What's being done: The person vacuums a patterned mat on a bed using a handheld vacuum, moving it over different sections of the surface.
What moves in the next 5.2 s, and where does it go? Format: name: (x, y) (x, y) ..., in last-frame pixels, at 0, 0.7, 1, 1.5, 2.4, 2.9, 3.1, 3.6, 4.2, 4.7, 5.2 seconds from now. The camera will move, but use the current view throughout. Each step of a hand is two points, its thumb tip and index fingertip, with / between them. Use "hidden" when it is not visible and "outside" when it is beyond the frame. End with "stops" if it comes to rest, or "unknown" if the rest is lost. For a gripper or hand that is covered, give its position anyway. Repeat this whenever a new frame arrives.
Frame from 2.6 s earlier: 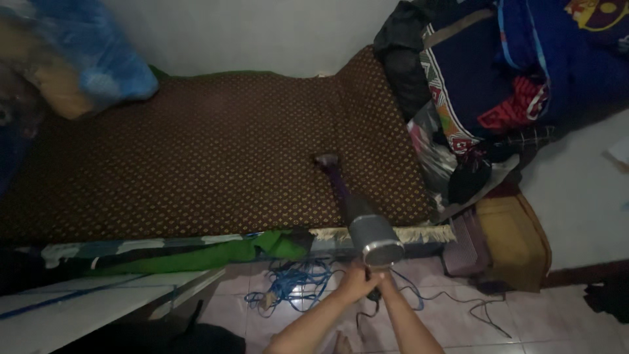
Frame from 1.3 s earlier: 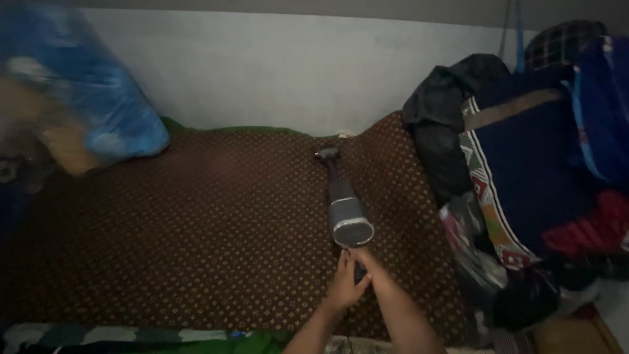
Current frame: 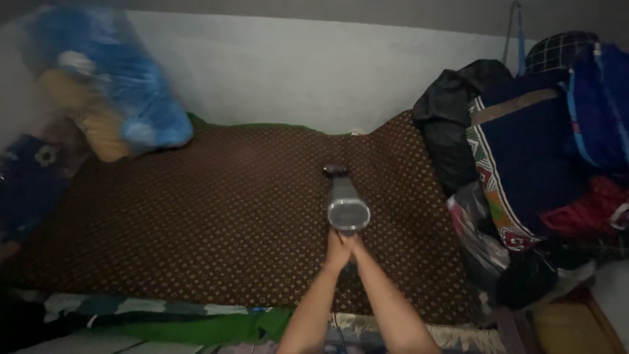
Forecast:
gray and purple handheld vacuum: (344, 202) (353, 238) (352, 295) (349, 321) outside outside outside outside (389, 336) (370, 312) (390, 311)
left hand: (352, 232)/(343, 218) (368, 276)/(347, 251) (370, 349)/(359, 324) outside outside outside outside outside outside outside/(399, 346) outside/(434, 338)
right hand: (334, 225)/(335, 224) (343, 264)/(339, 263) (345, 330)/(342, 320) (339, 350)/(335, 335) outside outside outside outside outside outside/(373, 347) (408, 346)/(409, 330)

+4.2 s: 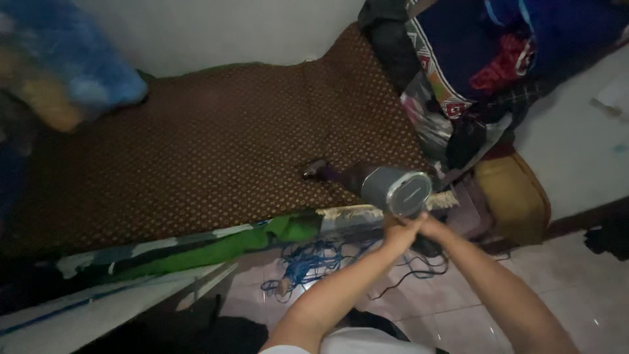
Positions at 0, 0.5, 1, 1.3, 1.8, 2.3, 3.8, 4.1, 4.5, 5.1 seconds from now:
gray and purple handheld vacuum: (376, 185) (359, 180) (374, 181) (404, 168) (361, 146) (313, 132) (312, 150) (318, 160) (304, 152) (287, 106)
left hand: (425, 214)/(410, 203) (401, 207)/(385, 198) (415, 200)/(409, 185) (438, 186)/(431, 175) (391, 161)/(381, 155) (329, 147)/(325, 145) (323, 174)/(301, 159) (334, 186)/(316, 168) (309, 169)/(308, 164) (285, 117)/(284, 111)
right hand: (397, 218)/(393, 209) (371, 215)/(366, 204) (391, 202)/(390, 193) (418, 185)/(418, 176) (370, 168)/(369, 161) (315, 156)/(318, 147) (309, 171)/(312, 161) (319, 187)/(320, 176) (304, 175)/(309, 168) (290, 130)/(290, 129)

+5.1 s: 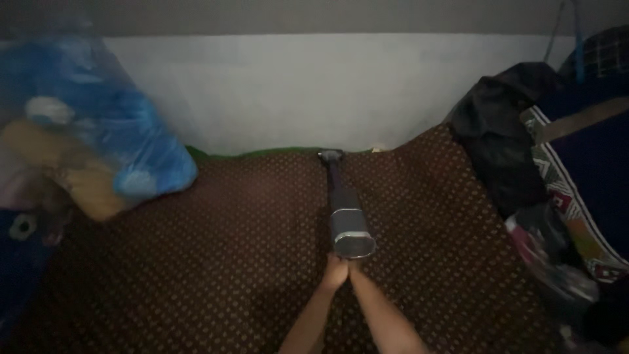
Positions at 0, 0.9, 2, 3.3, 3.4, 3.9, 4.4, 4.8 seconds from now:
gray and purple handheld vacuum: (346, 218) outside outside outside outside outside outside (382, 338)
left hand: (348, 251)/(347, 236) outside outside outside outside outside outside outside
right hand: (345, 241)/(343, 236) outside outside outside outside outside outside/(461, 352) outside/(392, 346)

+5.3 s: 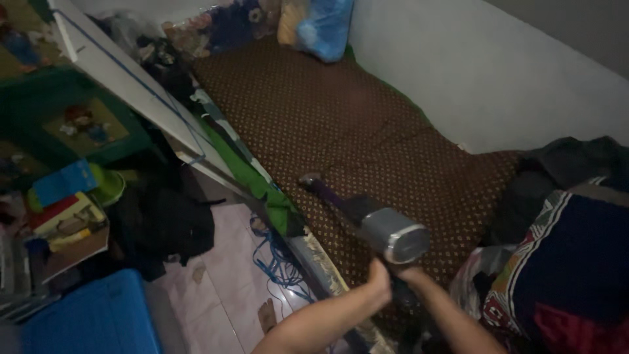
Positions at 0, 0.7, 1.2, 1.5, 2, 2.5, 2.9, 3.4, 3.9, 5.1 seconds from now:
gray and purple handheld vacuum: (375, 223) (326, 186) (358, 198) (353, 193) (321, 195) (388, 216) (329, 183) (336, 180) (330, 178) (331, 163)
left hand: (379, 252)/(393, 255) (330, 207)/(338, 211) (371, 226)/(367, 231) (361, 223)/(352, 227) (331, 213)/(336, 212) (402, 250)/(408, 253) (331, 203)/(340, 206) (342, 205)/(353, 213) (329, 197)/(340, 204) (321, 182)/(329, 192)
right hand: (382, 251)/(388, 239) (328, 216)/(329, 203) (364, 227)/(360, 223) (356, 226)/(354, 224) (326, 216)/(329, 206) (387, 238)/(390, 230) (322, 207)/(326, 200) (330, 207)/(337, 201) (320, 204)/(329, 195) (313, 182)/(327, 181)

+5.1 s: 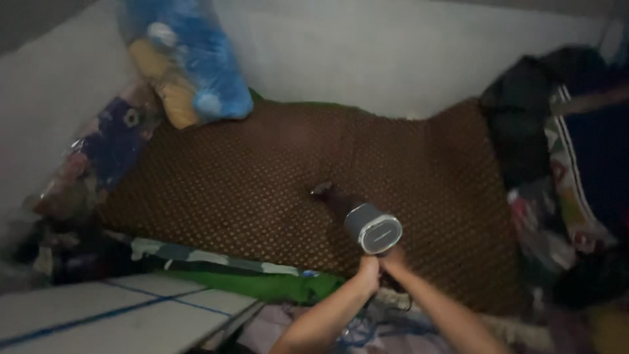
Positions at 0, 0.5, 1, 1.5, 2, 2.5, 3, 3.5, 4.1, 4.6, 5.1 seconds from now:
gray and purple handheld vacuum: (362, 218) (366, 229) (343, 215) (354, 183) (355, 165) (327, 209) (344, 198) (364, 169) (328, 139) (321, 180) (322, 200)
left hand: (370, 243)/(378, 245) (367, 262)/(374, 264) (334, 234)/(335, 232) (346, 203)/(346, 198) (346, 216)/(336, 200) (331, 274)/(319, 236) (347, 251)/(340, 226) (371, 211)/(359, 190) (339, 185)/(319, 169) (331, 236)/(307, 217) (329, 264)/(306, 238)
right hand: (367, 250)/(373, 237) (362, 260)/(370, 249) (326, 243)/(336, 233) (341, 205)/(347, 199) (339, 189)/(338, 183) (315, 241)/(318, 241) (331, 225)/(340, 219) (353, 194)/(364, 190) (318, 169)/(319, 169) (309, 215)/(306, 205) (314, 231)/(308, 223)

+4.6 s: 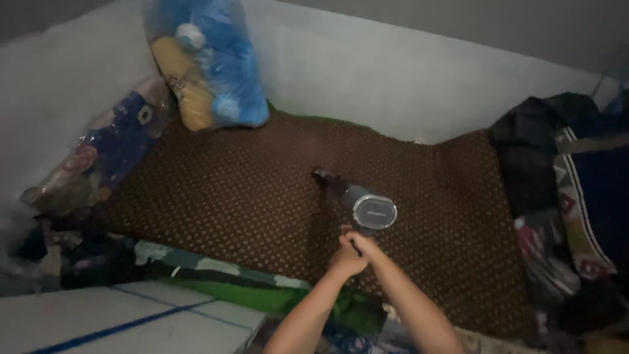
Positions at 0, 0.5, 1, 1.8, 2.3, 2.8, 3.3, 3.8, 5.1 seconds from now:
gray and purple handheld vacuum: (358, 200) (366, 221) (345, 184) (317, 166) (330, 138) (354, 179) (374, 166) (330, 133) (328, 143)
left hand: (368, 259)/(341, 237) (375, 288)/(347, 259) (360, 249)/(336, 227) (312, 214)/(301, 194) (327, 197)/(318, 181) (366, 222)/(355, 207) (390, 214)/(375, 200) (353, 181)/(340, 173) (346, 186)/(333, 185)
right hand: (343, 235)/(338, 224) (352, 252)/(345, 243) (340, 223)/(339, 205) (302, 190)/(311, 185) (319, 163)/(319, 165) (347, 207)/(348, 212) (374, 188)/(380, 182) (328, 149)/(338, 139) (324, 166)/(326, 169)

